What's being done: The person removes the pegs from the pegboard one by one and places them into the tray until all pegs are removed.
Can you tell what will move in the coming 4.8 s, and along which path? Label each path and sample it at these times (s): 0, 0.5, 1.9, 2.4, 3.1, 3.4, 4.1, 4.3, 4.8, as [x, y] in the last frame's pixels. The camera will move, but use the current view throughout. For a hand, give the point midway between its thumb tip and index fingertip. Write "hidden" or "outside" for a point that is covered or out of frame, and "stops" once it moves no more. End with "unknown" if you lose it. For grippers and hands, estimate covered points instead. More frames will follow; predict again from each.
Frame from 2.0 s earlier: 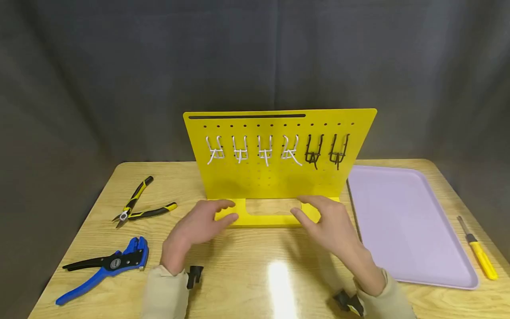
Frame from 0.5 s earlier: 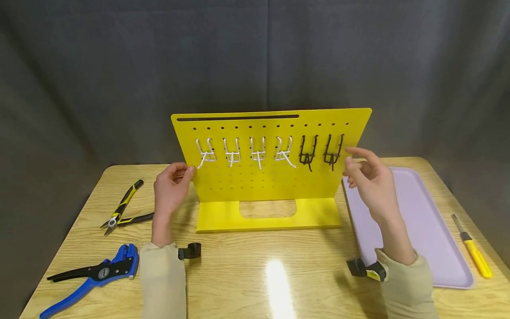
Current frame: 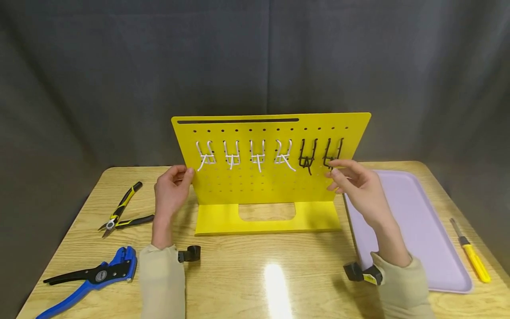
black wire peg hook: [331, 156] [331, 156] [333, 157] [341, 163] [370, 182] [374, 188] [382, 204] [380, 204] [367, 194]
right hand: [328, 168] [326, 170] [331, 172] [345, 174] [373, 189] [377, 193] [385, 200] [385, 200] [371, 189]

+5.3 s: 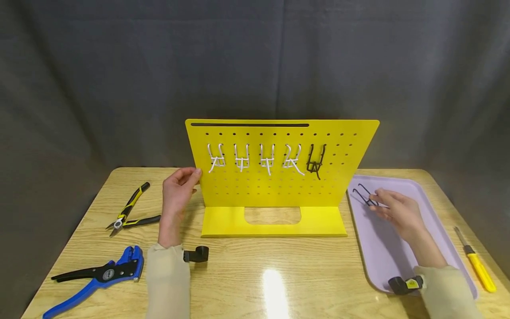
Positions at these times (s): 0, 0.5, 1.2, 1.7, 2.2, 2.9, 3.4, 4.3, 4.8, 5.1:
right hand: [370, 190] [368, 188] [373, 180] [348, 182] [334, 175] [314, 174] [311, 175] [314, 173] [316, 175] [319, 176]

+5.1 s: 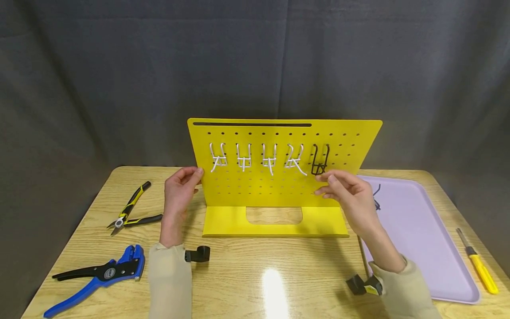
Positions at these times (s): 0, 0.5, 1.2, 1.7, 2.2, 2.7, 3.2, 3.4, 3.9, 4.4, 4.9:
black wire peg hook: [320, 163] [335, 178] [358, 192] [391, 194] [408, 198] [405, 197] [406, 200] [405, 201] [400, 201] stops
right hand: [322, 176] [338, 188] [365, 194] [391, 194] [406, 194] [406, 189] [405, 190] [404, 190] [400, 188] [398, 186] [398, 177]

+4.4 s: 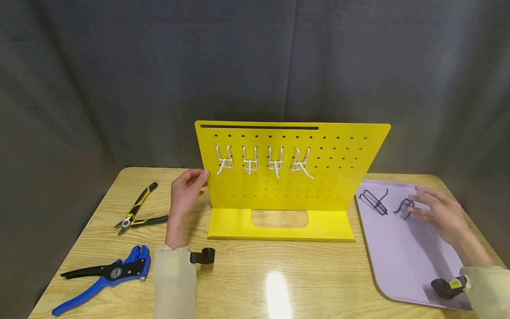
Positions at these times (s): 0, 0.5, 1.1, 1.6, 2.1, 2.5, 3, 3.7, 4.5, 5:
white wire peg hook: [300, 163] [300, 163] [300, 163] [300, 163] [300, 163] [300, 163] [300, 163] [299, 162] [304, 164] [318, 173]
right hand: [407, 190] [406, 182] [352, 186] [327, 184] [313, 178] [307, 175] [305, 177] [303, 173] [307, 177] [321, 182]

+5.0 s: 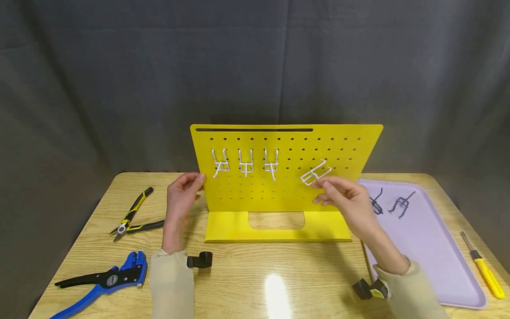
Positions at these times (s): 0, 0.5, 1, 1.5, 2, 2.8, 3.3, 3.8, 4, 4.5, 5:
white wire peg hook: [314, 174] [332, 184] [349, 198] [370, 203] [387, 208] [419, 214] [425, 221] stops
right hand: [317, 183] [334, 191] [350, 198] [370, 205] [389, 208] [421, 211] [424, 213] [422, 211] [421, 210] [419, 208] [420, 206]

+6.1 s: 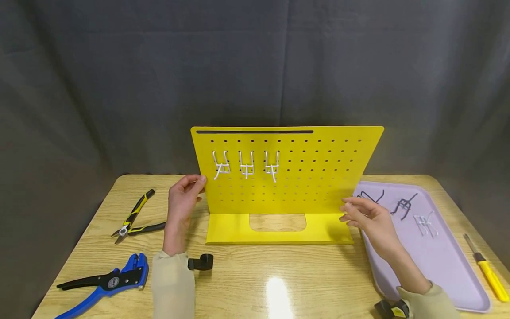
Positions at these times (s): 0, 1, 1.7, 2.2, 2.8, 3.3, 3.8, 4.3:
white wire peg hook: [271, 166] [271, 166] [271, 166] [271, 165] [271, 165] [271, 166] [287, 168] [320, 182]
right hand: [340, 201] [300, 189] [278, 177] [271, 179] [269, 178] [270, 178] [288, 179] [320, 190]

